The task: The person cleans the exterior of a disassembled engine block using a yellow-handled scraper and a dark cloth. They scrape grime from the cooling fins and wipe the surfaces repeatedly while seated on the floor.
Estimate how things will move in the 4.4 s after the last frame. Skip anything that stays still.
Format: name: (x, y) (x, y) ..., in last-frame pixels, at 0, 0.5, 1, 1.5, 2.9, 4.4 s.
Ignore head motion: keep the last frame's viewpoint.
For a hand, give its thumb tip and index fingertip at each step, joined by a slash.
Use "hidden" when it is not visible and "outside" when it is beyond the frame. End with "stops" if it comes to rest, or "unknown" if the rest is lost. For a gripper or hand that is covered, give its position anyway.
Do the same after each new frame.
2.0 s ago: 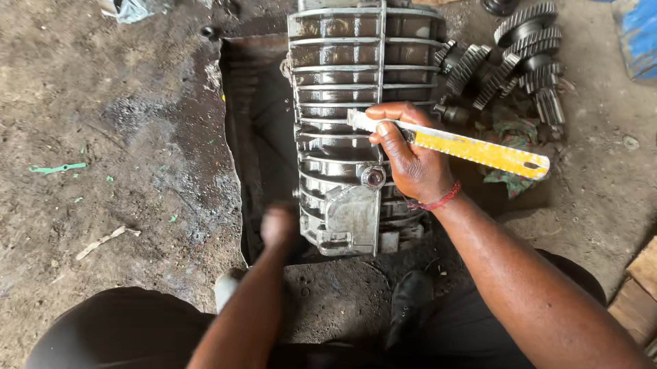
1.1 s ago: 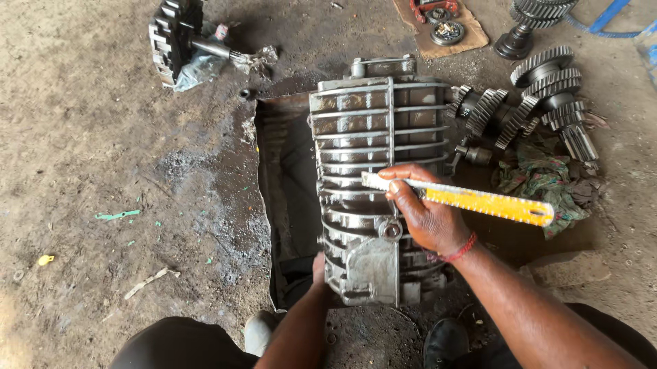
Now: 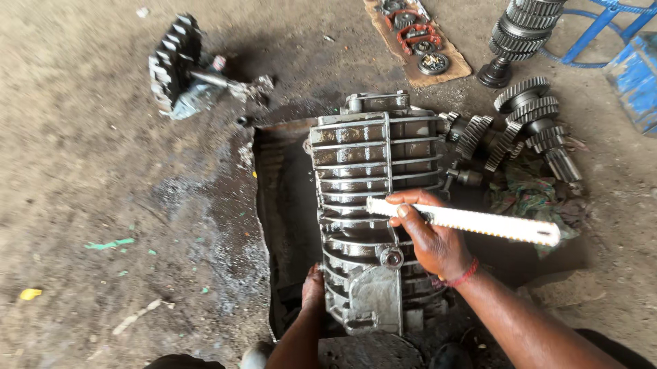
yellow hacksaw-blade scraper: (463, 220) (474, 205) (489, 196) (487, 211) (335, 144) (339, 125)
dark cloth: hidden (297, 226) (421, 183) (404, 207) (364, 237) (393, 266)
left hand: (332, 291)/(317, 276) (298, 238)/(286, 233) (423, 204)/(401, 181) (372, 165)/(364, 119) (343, 137)/(335, 133) (351, 119)/(347, 107)
right hand: (402, 208)/(392, 203) (423, 193)/(412, 187) (453, 171)/(436, 165) (439, 185)/(426, 177) (348, 249)/(356, 218) (377, 265)/(384, 249)

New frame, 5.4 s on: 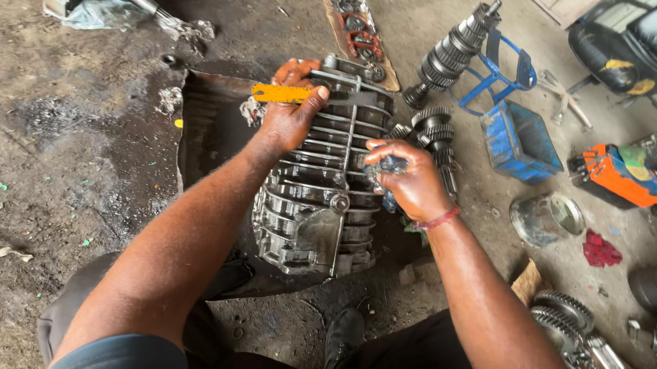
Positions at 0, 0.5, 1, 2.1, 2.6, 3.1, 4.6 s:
yellow hacksaw-blade scraper: (313, 96) (312, 96) (313, 96) (305, 113) (300, 110) (326, 99) (333, 104)
dark cloth: (386, 171) (343, 103) (365, 115) (374, 171) (393, 155) (360, 189) hidden
left hand: (327, 94)/(323, 99) (324, 97)/(319, 67) (328, 95)/(317, 67) (315, 115)/(308, 81) (315, 112)/(307, 84) (342, 106)/(331, 78) (342, 109)/(324, 75)
right hand: (382, 180)/(372, 164) (318, 109)/(325, 99) (344, 110)/(349, 113) (376, 170)/(376, 152) (417, 143)/(402, 133) (362, 212)/(358, 178) (266, 186)/(263, 179)

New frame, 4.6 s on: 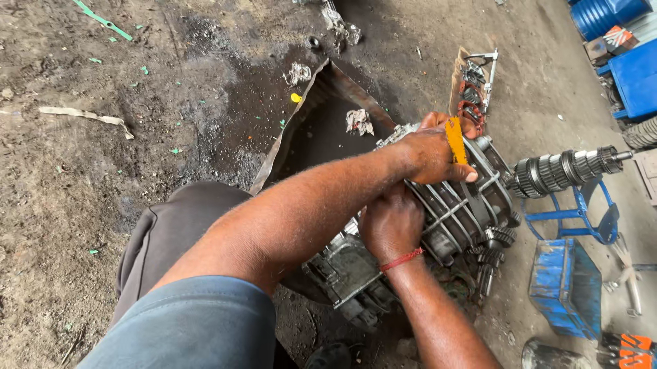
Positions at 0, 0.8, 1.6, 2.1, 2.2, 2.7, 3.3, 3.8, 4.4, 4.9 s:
yellow hacksaw-blade scraper: (463, 169) (453, 166) (453, 164) (457, 166) (457, 166) (464, 166) (463, 167) (458, 167) (458, 164) (447, 168)
dark cloth: hidden hidden (428, 250) (451, 286) (459, 286) (417, 264) (413, 267) (395, 259) (430, 269) (349, 264)
left hand: (471, 178)/(470, 141) (459, 179)/(456, 145) (460, 179)/(452, 166) (465, 178)/(465, 136) (465, 178)/(463, 138) (473, 178)/(458, 167) (470, 179)/(457, 167) (463, 176)/(451, 162) (466, 177)/(455, 160) (458, 178)/(454, 147)
right hand: (366, 200)/(368, 192) (348, 193)/(351, 171) (417, 256)/(422, 245) (457, 278)/(458, 270) (471, 283)/(476, 271) (396, 259)/(406, 257) (398, 270)/(399, 254) (389, 257)/(394, 247) (432, 248)/(435, 238) (324, 297)/(323, 280)

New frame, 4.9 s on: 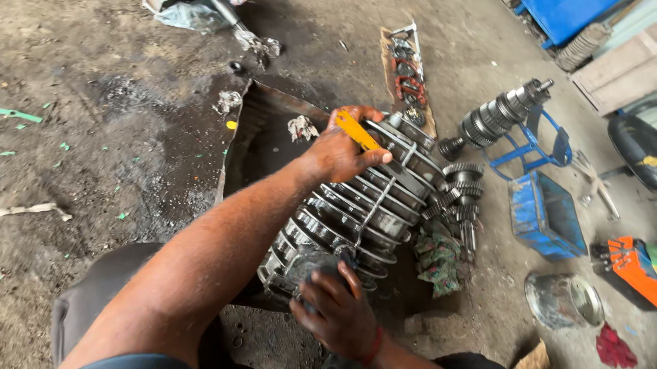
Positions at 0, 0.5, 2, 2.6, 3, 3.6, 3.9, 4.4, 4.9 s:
yellow hacksaw-blade scraper: (378, 152) (380, 146) (365, 141) (362, 147) (361, 157) (354, 160) (357, 158) (361, 158) (486, 133)
dark cloth: (316, 275) (394, 220) (350, 291) (383, 274) (372, 272) (355, 279) hidden hidden hidden
ribbed metal engine block: (354, 210) (354, 210) (361, 205) (362, 205) (359, 213) (345, 219) (349, 217) (338, 222) (344, 212)
left hand: (389, 159)/(379, 129) (391, 155)/(380, 116) (376, 147)/(374, 111) (374, 152)/(373, 115) (372, 161)/(371, 121) (365, 169)/(353, 163) (367, 167)/(353, 162) (369, 166)/(362, 135) (367, 195)/(363, 159)
right hand: (301, 315)/(293, 300) (373, 242)/(389, 205) (332, 309)/(352, 293) (390, 260)/(391, 253) (370, 249)/(372, 248) (356, 274)/(359, 273) (363, 275)/(364, 270) (381, 186)/(396, 166) (464, 141)/(459, 136)

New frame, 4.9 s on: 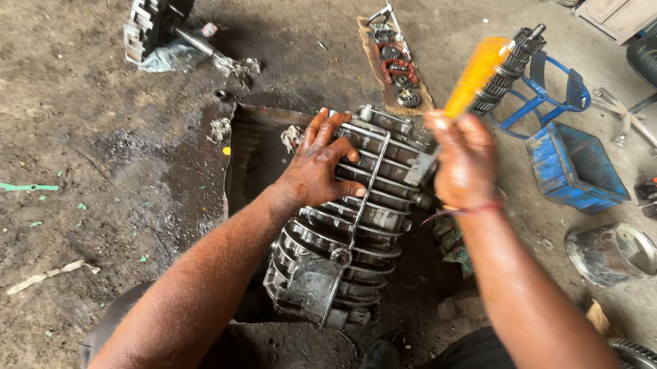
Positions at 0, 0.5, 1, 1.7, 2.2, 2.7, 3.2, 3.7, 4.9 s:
yellow hacksaw-blade scraper: (456, 109) (451, 235) (396, 285) (404, 280) (421, 270) (417, 274) (440, 259) (410, 276) (427, 274)
left hand: (359, 195)/(347, 162) (361, 189)/(346, 159) (368, 184)/(345, 159) (368, 184)/(343, 158) (365, 183)/(342, 158) (364, 186)/(343, 160) stops
right hand: (436, 121)/(431, 118) (426, 229)/(427, 222) (392, 243)/(386, 232) (391, 229)/(390, 226) (393, 228)/(389, 223) (393, 229)/(394, 226) (395, 226)/(394, 224) (392, 230)/(384, 225) (390, 232)/(388, 229)

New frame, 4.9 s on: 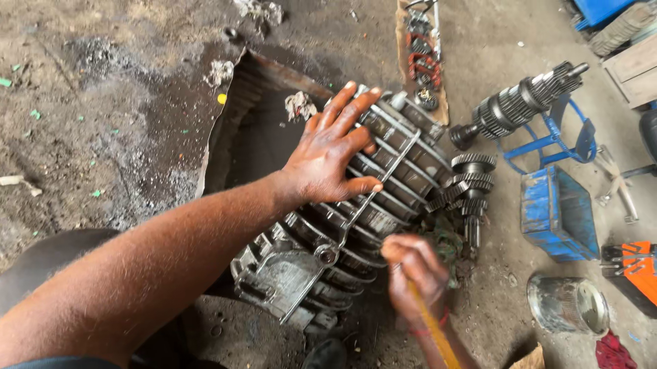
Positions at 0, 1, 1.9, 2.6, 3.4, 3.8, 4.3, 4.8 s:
yellow hacksaw-blade scraper: (422, 305) (492, 232) (485, 241) (459, 281) (478, 241) (482, 227) (482, 218) hidden
right hand: (393, 247)/(393, 244) (422, 215)/(425, 212) (421, 216)/(421, 214) (423, 219)/(425, 217) (418, 214)/(423, 214) (415, 214)/(418, 210) (416, 209)/(419, 206) (414, 208)/(415, 206)

